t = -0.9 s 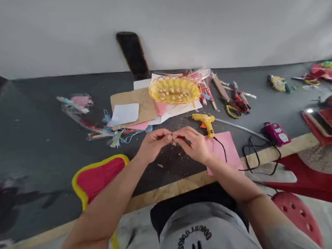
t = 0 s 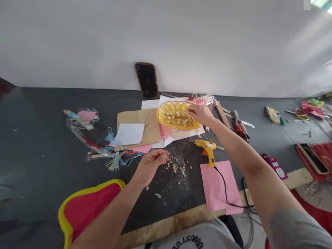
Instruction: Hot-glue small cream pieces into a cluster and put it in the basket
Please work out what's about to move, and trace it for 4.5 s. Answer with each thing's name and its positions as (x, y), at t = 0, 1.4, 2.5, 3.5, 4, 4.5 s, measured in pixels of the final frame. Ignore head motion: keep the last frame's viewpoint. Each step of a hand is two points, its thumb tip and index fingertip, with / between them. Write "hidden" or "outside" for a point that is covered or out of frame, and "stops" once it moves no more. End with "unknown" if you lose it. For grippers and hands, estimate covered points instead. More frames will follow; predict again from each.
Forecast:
yellow hot glue gun: (207, 147) (207, 147) (213, 144) (213, 156) stops
pink paper sheet: (221, 187) (221, 187) (227, 191) (219, 178) stops
left hand: (169, 154)/(169, 154) (175, 157)/(172, 152) (217, 213)/(218, 197) (177, 173)/(179, 168) (181, 170)/(183, 170) (169, 171)/(170, 169)
right hand: (191, 113)/(187, 113) (225, 145)/(220, 141) (216, 154)/(218, 157) (219, 165)/(220, 164) (206, 174)/(204, 173) (193, 173)/(190, 172)

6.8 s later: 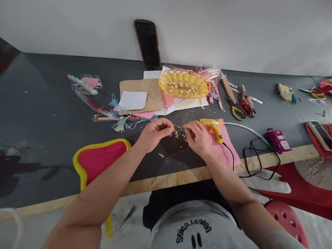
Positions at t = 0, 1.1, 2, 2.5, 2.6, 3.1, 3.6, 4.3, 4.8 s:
yellow hot glue gun: (214, 125) (212, 123) (225, 118) (223, 143) (224, 145) (221, 113) (211, 115) (209, 120) (207, 131)
pink paper sheet: (220, 144) (220, 144) (220, 144) (220, 144) (220, 144) (220, 144) (221, 155) (218, 161) (218, 161)
small cream cluster: (173, 128) (173, 125) (130, 127) (135, 138) (136, 140) hidden hidden hidden (179, 124)
left hand: (176, 129)/(173, 128) (175, 127)/(173, 125) (129, 127)/(127, 125) unknown
right hand: (187, 129)/(181, 129) (206, 134)/(207, 137) (227, 130)/(225, 128) (223, 154)/(225, 150) (226, 157)/(227, 152) (224, 122)/(223, 123) (212, 128)/(215, 122) (212, 123)/(206, 125) (210, 135)/(201, 138)

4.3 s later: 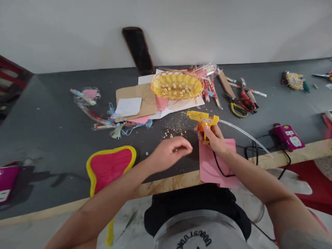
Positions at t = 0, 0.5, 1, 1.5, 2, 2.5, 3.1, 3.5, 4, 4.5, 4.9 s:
yellow hot glue gun: (205, 121) (195, 127) (192, 128) stops
left hand: (191, 151)/(192, 153) (171, 129)/(169, 128) (170, 128)/(168, 127) (172, 129)/(171, 127) (171, 129)/(170, 127) (171, 129)/(169, 126) (172, 131)/(170, 129) stops
right hand: (204, 124)/(200, 126) (202, 138)/(194, 142) (200, 140)/(192, 143) (201, 139)/(193, 142) (200, 140)/(193, 143) (200, 140)/(193, 143) (200, 140)/(195, 146) (199, 140)/(197, 147) stops

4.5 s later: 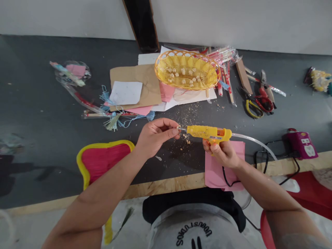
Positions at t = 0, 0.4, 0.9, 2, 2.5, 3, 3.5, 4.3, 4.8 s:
yellow hot glue gun: (211, 134) (211, 134) (210, 134) (225, 118) (224, 119) stops
small cream cluster: (178, 127) (179, 128) (177, 128) (177, 129) (176, 128) (176, 128) (175, 126) (178, 130) (184, 148)
left hand: (180, 131)/(177, 127) (181, 131)/(178, 126) (180, 132)/(176, 127) (180, 133)/(175, 127) (178, 132)/(174, 127) (178, 131)/(175, 127) (177, 130)/(174, 125) (181, 135)/(177, 130) (189, 154)/(184, 146)
right hand: (212, 145)/(210, 152) (212, 145)/(209, 152) (212, 146)/(204, 149) (227, 123)/(220, 124) (227, 124)/(224, 119) (195, 143)/(192, 140) (189, 145)/(188, 139) (188, 141)/(187, 143) (186, 152)/(186, 153)

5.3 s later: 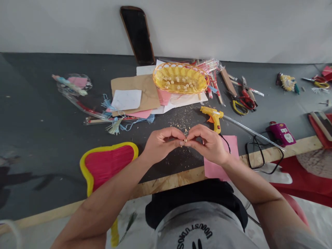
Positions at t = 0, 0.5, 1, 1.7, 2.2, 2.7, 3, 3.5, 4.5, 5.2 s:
left hand: (190, 143)/(184, 142) (187, 140)/(185, 141) (187, 140)/(186, 142) (185, 138)/(186, 141) (188, 140)/(185, 136) (188, 141)/(183, 132) (188, 141)/(183, 132) (187, 137)/(184, 133) (189, 141)/(186, 140) (188, 142)/(186, 141)
right hand: (185, 142)/(187, 142) (189, 139)/(188, 140) (189, 138)/(187, 141) (189, 137)/(186, 139) (188, 138)/(186, 140) (189, 139)/(185, 140) (187, 141)/(184, 139) (186, 139)/(183, 138) (187, 142)/(180, 136) (188, 141)/(183, 140)

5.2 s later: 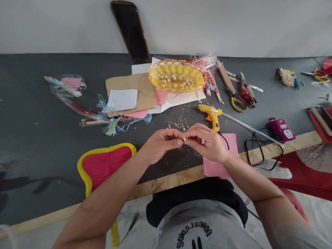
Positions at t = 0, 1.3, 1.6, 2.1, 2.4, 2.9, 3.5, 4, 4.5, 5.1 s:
yellow hot glue gun: (213, 113) (213, 113) (213, 113) (213, 113) (213, 113) (213, 114) (219, 106) (205, 117) (200, 120) (200, 121)
small cream cluster: (184, 139) (184, 138) (184, 138) (183, 138) (184, 138) (176, 128) (174, 126) (168, 122) stops
left hand: (186, 141)/(184, 141) (186, 139)/(185, 140) (186, 139)/(185, 139) (187, 141)/(184, 141) (186, 139)/(183, 138) (178, 129)/(176, 129) (176, 128)/(174, 128) (169, 122)/(169, 124) stops
right hand: (185, 141)/(181, 139) (186, 139)/(182, 138) (186, 139)/(184, 140) (186, 139)/(184, 141) (195, 133)/(192, 133) (215, 124)/(218, 122) (221, 118)/(221, 117) (211, 127)/(202, 132) (205, 132)/(202, 137) (204, 133)/(203, 139)

